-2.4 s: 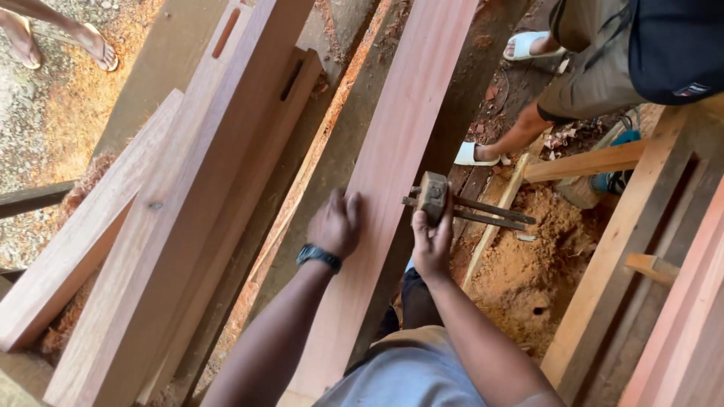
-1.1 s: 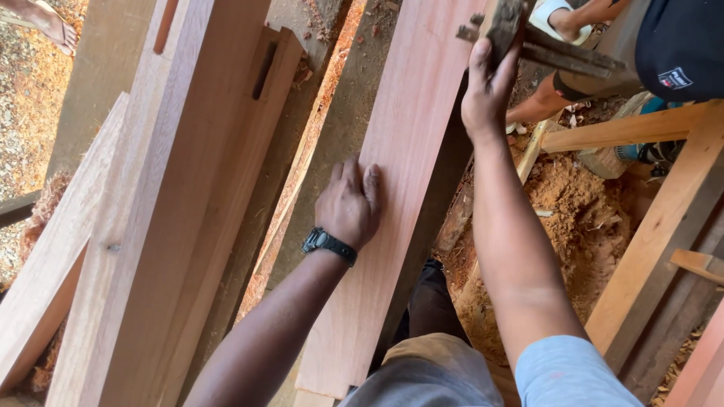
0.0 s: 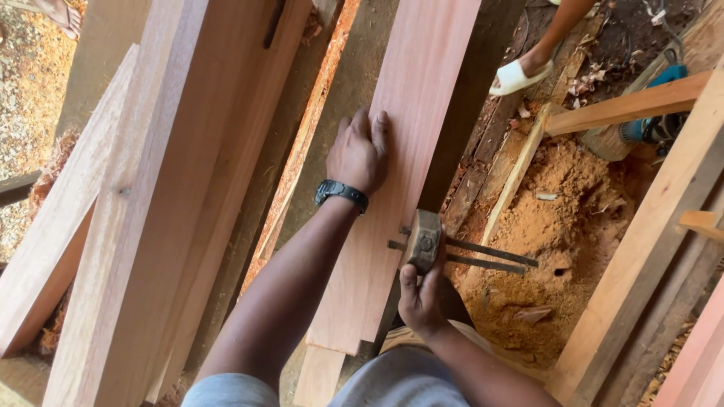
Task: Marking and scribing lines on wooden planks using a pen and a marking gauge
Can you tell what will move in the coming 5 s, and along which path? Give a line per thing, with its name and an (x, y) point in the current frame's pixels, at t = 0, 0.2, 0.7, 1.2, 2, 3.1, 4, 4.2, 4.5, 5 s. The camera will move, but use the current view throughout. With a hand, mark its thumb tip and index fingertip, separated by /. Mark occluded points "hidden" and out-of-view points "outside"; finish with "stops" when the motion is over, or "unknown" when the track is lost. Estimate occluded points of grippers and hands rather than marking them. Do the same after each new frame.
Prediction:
wooden marking gauge with two rods: (425, 241) (447, 177) (473, 105) (445, 190) (423, 282) (411, 323) (572, 296) (603, 328) (629, 335) (666, 283)
pinkish wooden plank with tenoned ends: (414, 102) (414, 102) (414, 102) (414, 102) (414, 102) (414, 102) (420, 72) (427, 48) (426, 26) (382, 129)
left hand: (382, 114)/(373, 110) (384, 116)/(373, 109) (388, 127)/(374, 123) (353, 260)/(338, 233) (374, 215)/(352, 189) (372, 215)/(350, 185) (431, 255)/(366, 181) (439, 202)/(363, 142) (419, 203)/(353, 142) (349, 333)/(302, 285)
right hand: (407, 263)/(440, 232) (417, 201)/(455, 172) (448, 120)/(484, 89) (429, 208)/(463, 172) (409, 303)/(438, 273) (401, 345)/(427, 310) (568, 309)/(591, 277) (601, 338)/(622, 305) (627, 344)/(647, 315) (662, 297)/(683, 259)

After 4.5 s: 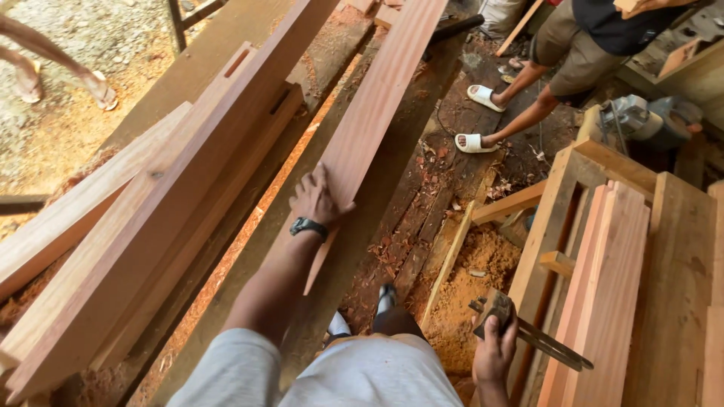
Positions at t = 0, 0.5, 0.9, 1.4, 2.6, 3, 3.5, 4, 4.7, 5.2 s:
wooden marking gauge with two rods: (497, 315) (505, 266) (497, 257) (557, 295) hidden hidden hidden (596, 245) (504, 252) (504, 255)
pinkish wooden plank with tenoned ends: (371, 119) (344, 165) (348, 167) (387, 149) outside (695, 302) (680, 229) stops
pinkish wooden plank with tenoned ends: (190, 192) (190, 192) (190, 192) (190, 192) (190, 192) (190, 192) (190, 192) (226, 143) (260, 158) (279, 166)
left hand: (356, 206)/(318, 164) (295, 304)/(267, 258) (330, 270)/(291, 229) (364, 223)/(341, 173) (616, 368)/(643, 395) outside (514, 318)/(552, 311) (246, 145)/(214, 114) (258, 200)/(240, 153) (278, 218)/(262, 171)
right hand: (494, 319)/(508, 302) (502, 272)/(514, 253) (497, 263)/(505, 241) (549, 305)/(568, 284) unknown

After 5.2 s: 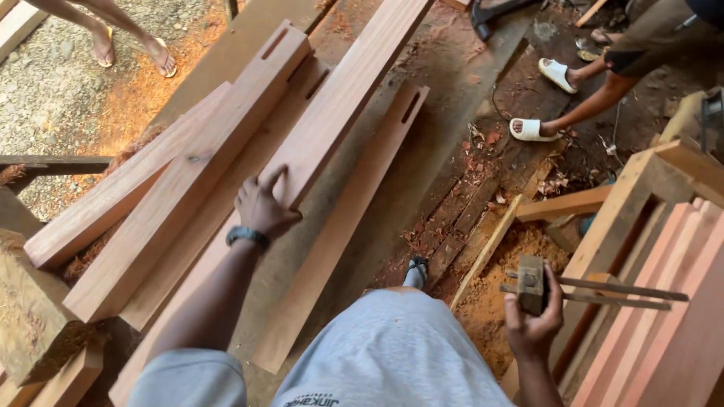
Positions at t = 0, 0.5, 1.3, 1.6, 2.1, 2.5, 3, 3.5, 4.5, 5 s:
wooden marking gauge with two rods: (532, 285) (502, 237) (417, 143) (415, 142) (409, 155) (413, 143) (447, 89) (476, 36) (466, 209) (428, 218)
pinkish wooden plank with tenoned ends: (303, 158) (352, 188) (379, 153) (394, 145) (394, 145) (394, 145) (394, 145) (394, 145) (373, 159) (384, 148)
left hand: (296, 216)/(283, 166) (337, 268)/(323, 228) (371, 153)/(354, 138) (370, 152)/(353, 139) (372, 153)/(355, 137) (373, 154)/(355, 136) (372, 159)/(355, 140) (372, 158)/(352, 139) (305, 250)/(300, 254) (359, 171)/(344, 190)
right hand: (514, 297)/(549, 266) (479, 248)/(510, 217) (398, 147)/(430, 135) (398, 149)/(429, 135) (391, 164)/(416, 148) (406, 154)/(426, 138) (439, 96)/(458, 81) (467, 39)/(480, 28) (457, 209)/(473, 196) (424, 229)/(445, 207)

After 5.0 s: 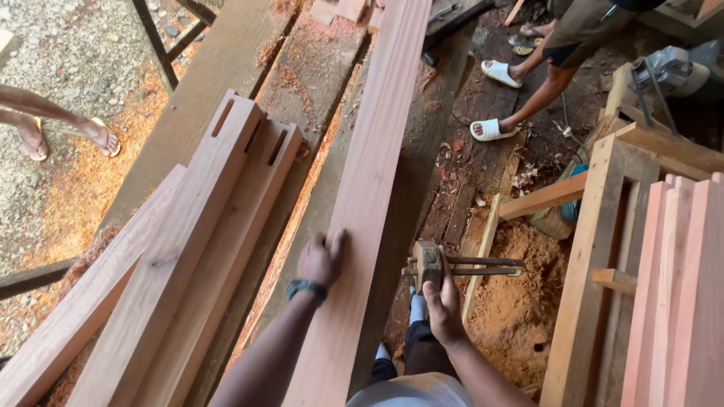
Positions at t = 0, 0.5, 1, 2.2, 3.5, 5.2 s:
wooden marking gauge with two rods: (429, 267) (400, 278) (393, 248) (406, 162) (417, 113) (373, 365)
pinkish wooden plank with tenoned ends: (362, 198) (366, 179) stops
left hand: (343, 230)/(330, 252) (353, 177)/(341, 202) (350, 201)/(339, 206) (351, 201)/(333, 181) (351, 199)/(333, 185) unknown
right hand: (429, 283)/(442, 248) (398, 299)/(412, 260) (385, 262)/(405, 235) (397, 172)/(411, 154) (413, 121)/(427, 109) (362, 392)/(388, 351)

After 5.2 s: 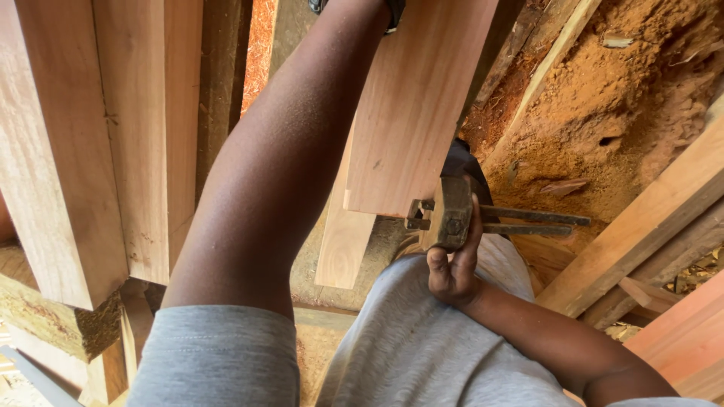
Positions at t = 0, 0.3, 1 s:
wooden marking gauge with two rods: (450, 214) (464, 188) outside
right hand: (431, 249)/(476, 195) (445, 225)/(491, 173) outside

